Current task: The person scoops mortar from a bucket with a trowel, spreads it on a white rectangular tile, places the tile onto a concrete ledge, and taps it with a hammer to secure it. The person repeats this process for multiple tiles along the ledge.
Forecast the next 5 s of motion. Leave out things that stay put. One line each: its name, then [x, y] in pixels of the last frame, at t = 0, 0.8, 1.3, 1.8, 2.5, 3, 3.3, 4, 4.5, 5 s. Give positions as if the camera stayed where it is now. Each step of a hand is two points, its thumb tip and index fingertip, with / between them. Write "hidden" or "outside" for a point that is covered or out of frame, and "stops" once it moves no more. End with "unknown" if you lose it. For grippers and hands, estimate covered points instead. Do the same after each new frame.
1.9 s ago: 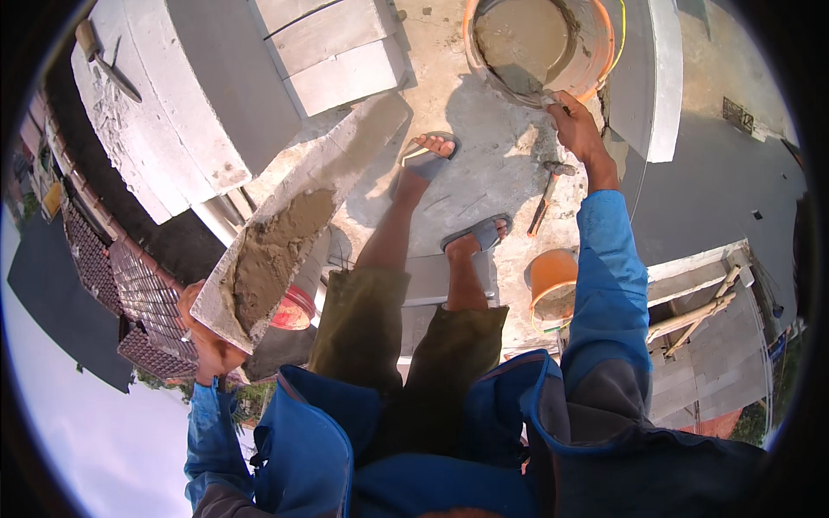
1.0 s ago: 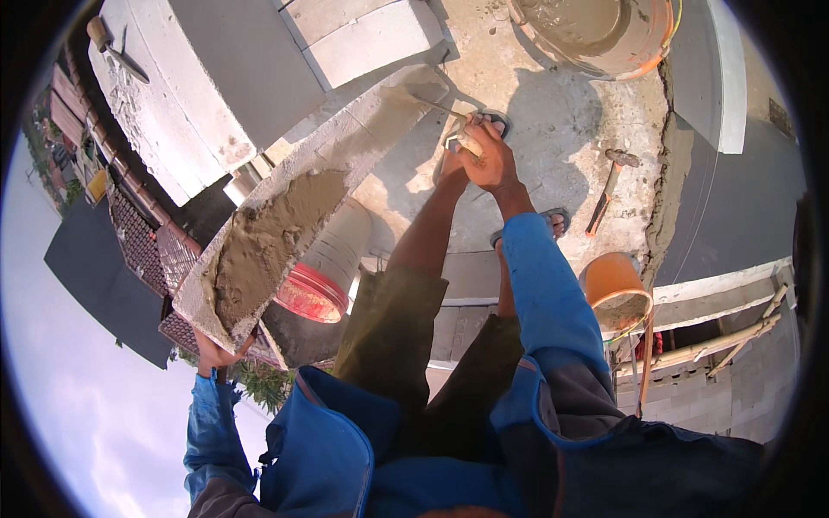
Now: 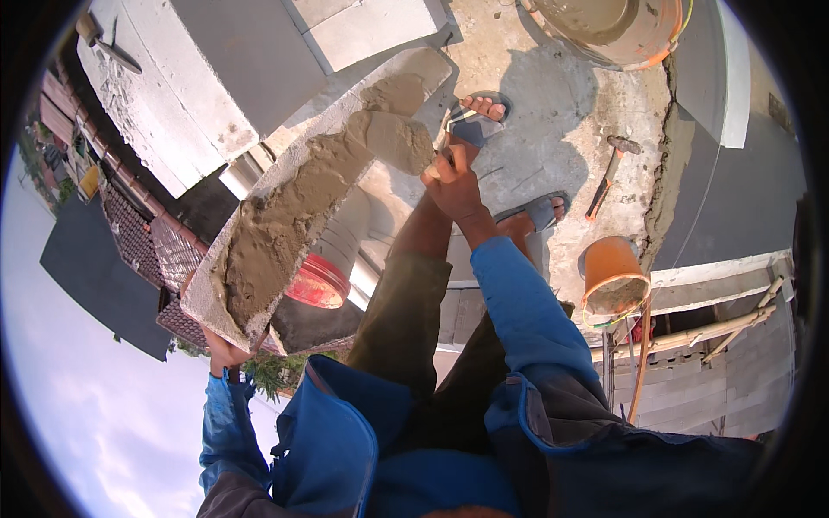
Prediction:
white rectangular concrete block: [311, 192] [326, 184] [332, 186] [322, 188] [319, 183] [328, 168] [336, 158] [349, 146] [342, 135] [331, 121]
mortar trowel with wooden handle: [408, 146] [600, 35] [586, 43] [502, 83] [345, 251] [605, 60] [561, 5] [542, 16] [647, 172] [659, 92]
left hand: [239, 319]/[231, 284] [260, 315]/[223, 273] [268, 313]/[230, 271] [253, 316]/[218, 275] [294, 303]/[218, 263] [294, 301]/[217, 258] [286, 293]/[217, 254] [288, 290]/[217, 253] [251, 293]/[184, 243] [243, 310]/[167, 251]
right hand: [428, 173]/[437, 156] [596, 86]/[608, 74] [605, 62]/[606, 67] [527, 133]/[520, 119] [372, 298]/[379, 278] [610, 124]/[620, 109] [562, 32]/[565, 45] [557, 62]/[520, 57] [625, 188]/[620, 173] [648, 72]/[645, 81]

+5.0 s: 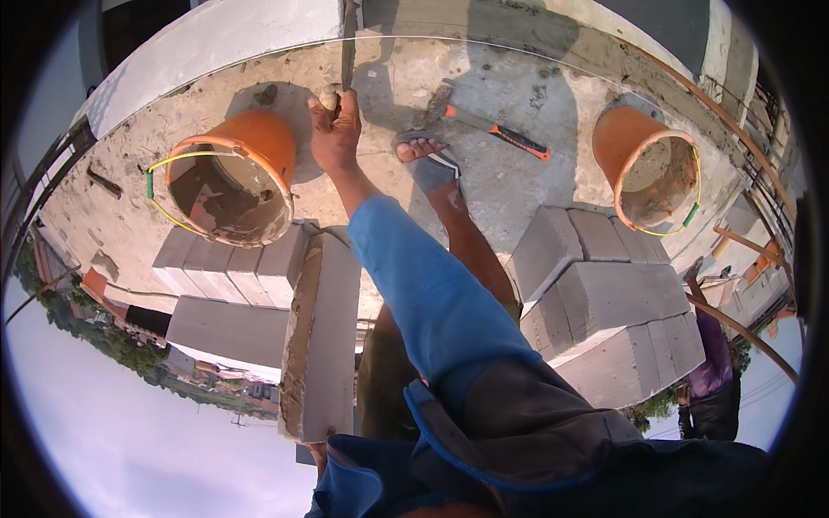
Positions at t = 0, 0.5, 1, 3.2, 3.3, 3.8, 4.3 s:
mortar trowel with wooden handle: [345, 71] [358, 68] [275, 201] [398, 61] [378, 38] [362, 97] [324, 138]
left hand: [336, 433]/[297, 427] [337, 427]/[297, 419] [348, 423]/[309, 417] [343, 437]/[299, 435] [345, 444]/[301, 440] [353, 438]/[310, 435] [349, 421]/[306, 417]
right hand: [312, 104]/[328, 100] [319, 101]/[338, 95] [297, 221]/[294, 207] [386, 109]/[393, 99] [347, 78]/[362, 68] [319, 127]/[335, 125] [282, 187]/[302, 183]

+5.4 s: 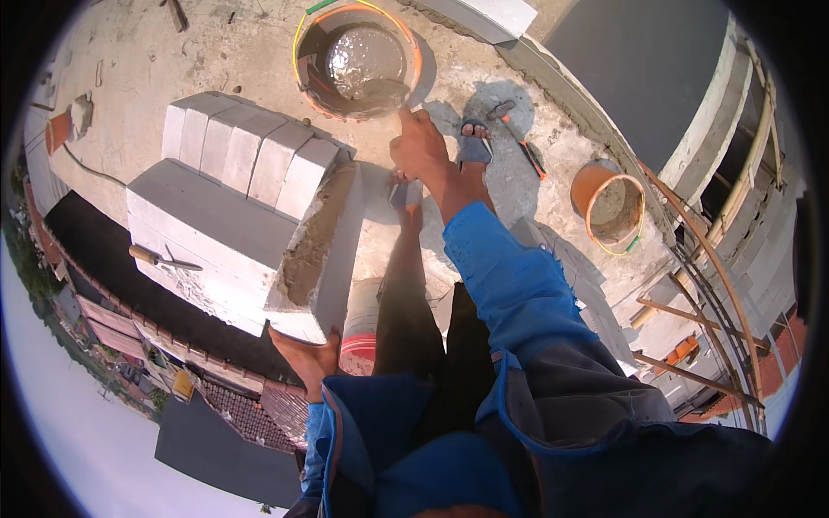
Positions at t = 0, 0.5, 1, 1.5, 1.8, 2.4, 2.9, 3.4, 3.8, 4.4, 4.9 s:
white rectangular concrete block: [321, 253] [323, 242] [375, 271] [515, 243] [604, 204] [720, 133] [647, 106] [600, 88] [580, 87] [569, 89] [572, 91]
left hand: [334, 331]/[274, 319] [327, 322]/[267, 313] [382, 383]/[287, 362] [403, 459]/[323, 414] [412, 327]/[405, 300] [565, 217]/[557, 198] [563, 167]/[551, 159] [572, 167]/[560, 161] [573, 160]/[565, 155] stops
right hand: [400, 139]/[401, 110] [403, 174]/[412, 151] [419, 252]/[405, 255] [511, 267]/[484, 245] [625, 249]/[616, 223] [729, 195]/[755, 178] [675, 145]/[685, 107] [625, 124]/[631, 84] [607, 119]/[612, 78] [591, 119]/[598, 83] [587, 119]/[595, 80]

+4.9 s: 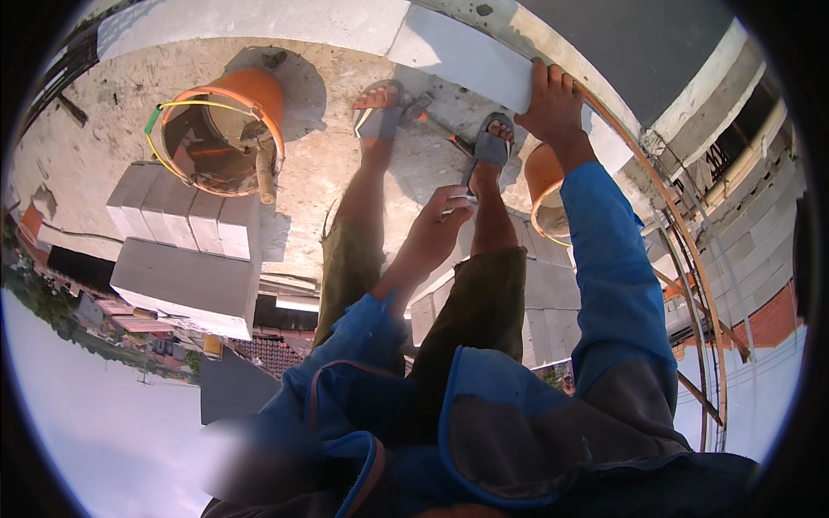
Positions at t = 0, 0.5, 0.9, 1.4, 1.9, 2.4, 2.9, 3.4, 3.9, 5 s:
white rectangular concrete block: [505, 75] [511, 79] [510, 83] [534, 79] stops
hammer with orange and black handle: [447, 133] [447, 133] [447, 133] [447, 133] [440, 126] [477, 135] [519, 156] [512, 169] [535, 147] [546, 175]
orange bucket with yellow handle: [548, 197] [548, 197] [548, 197] [548, 197] [548, 197] [548, 197] [548, 197] [566, 195] [562, 244] [552, 246]
left hand: [468, 212]/[466, 191] [459, 206]/[455, 187] [451, 196]/[444, 175] [390, 119]/[391, 88] [465, 68]/[518, 34] [508, 79]/[570, 94] [529, 100]/[585, 109] [546, 187]/[549, 175] [563, 216]/[583, 192] [514, 83]/[576, 100]
right hand: [523, 116]/[538, 61] [519, 121]/[532, 66] [514, 119]/[528, 61] [465, 157]/[480, 131] [456, 150]/[468, 142] [465, 160]/[469, 162] [509, 172]/[507, 169] [536, 224]/[536, 224] [487, 152]/[507, 154] [549, 172]/[544, 164]

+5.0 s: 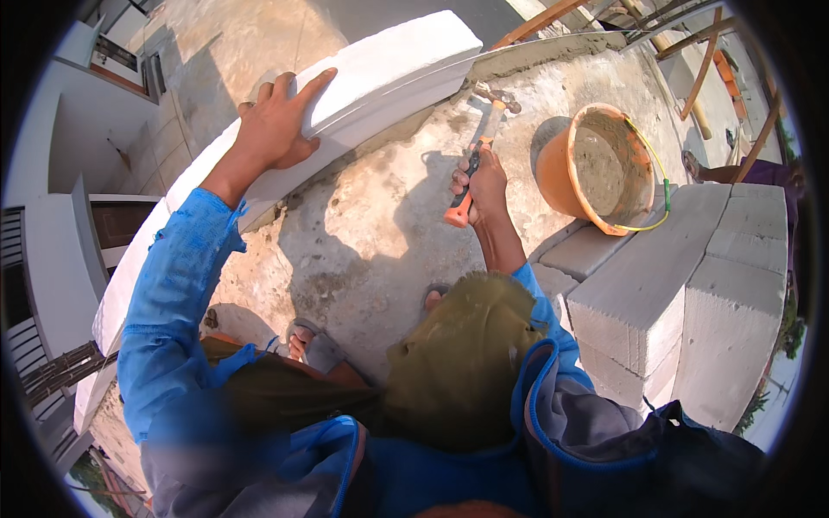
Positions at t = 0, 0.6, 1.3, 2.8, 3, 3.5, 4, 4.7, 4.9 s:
hammer with orange and black handle: [481, 149] [548, 11] [450, 61] [440, 52] [431, 69] [450, 81] [513, 163] [464, 198] [465, 224]
left hand: [304, 143]/[332, 74] [326, 136]/[341, 77] [331, 99]/[345, 72] [213, 170]/[210, 141] [193, 229]/[184, 179] [193, 242]/[182, 235] [216, 220]/[201, 192] [254, 144]/[244, 118] [253, 146]/[241, 123]
right hand: [485, 144]/[472, 147] [538, 77]/[551, 39] [485, 96]/[479, 61] [465, 102]/[464, 59] [437, 125]/[428, 89] [469, 127]/[477, 94] [488, 182]/[489, 188] [461, 213]/[460, 221] [460, 235]/[460, 242]

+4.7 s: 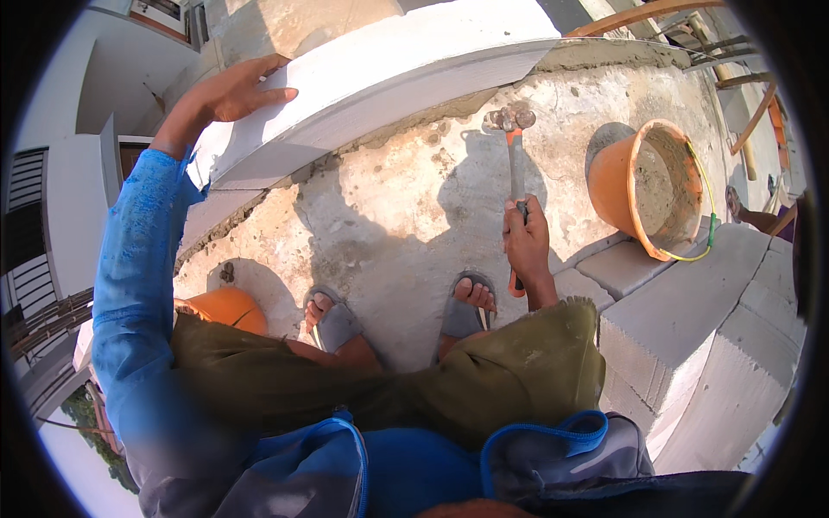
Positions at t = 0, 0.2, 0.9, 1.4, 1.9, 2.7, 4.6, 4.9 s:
hammer with orange and black handle: [517, 188] [509, 215] [504, 177] [293, 84] [255, 126] [386, 223] [374, 229] [279, 152]
left hand: [297, 94]/[289, 66] [296, 96]/[285, 72] [278, 105]/[279, 70] [226, 137]/[231, 118] [232, 131]/[242, 112] [246, 135]/[241, 97] [223, 151]/[222, 119] [217, 149]/[220, 128]
right hand: [510, 203]/[507, 211] [502, 225]/[500, 231] [513, 198]/[506, 201] [322, 121]/[306, 77] [284, 135]/[264, 114] [406, 229]/[396, 214] [397, 245]/[391, 226] [323, 178]/[294, 149]

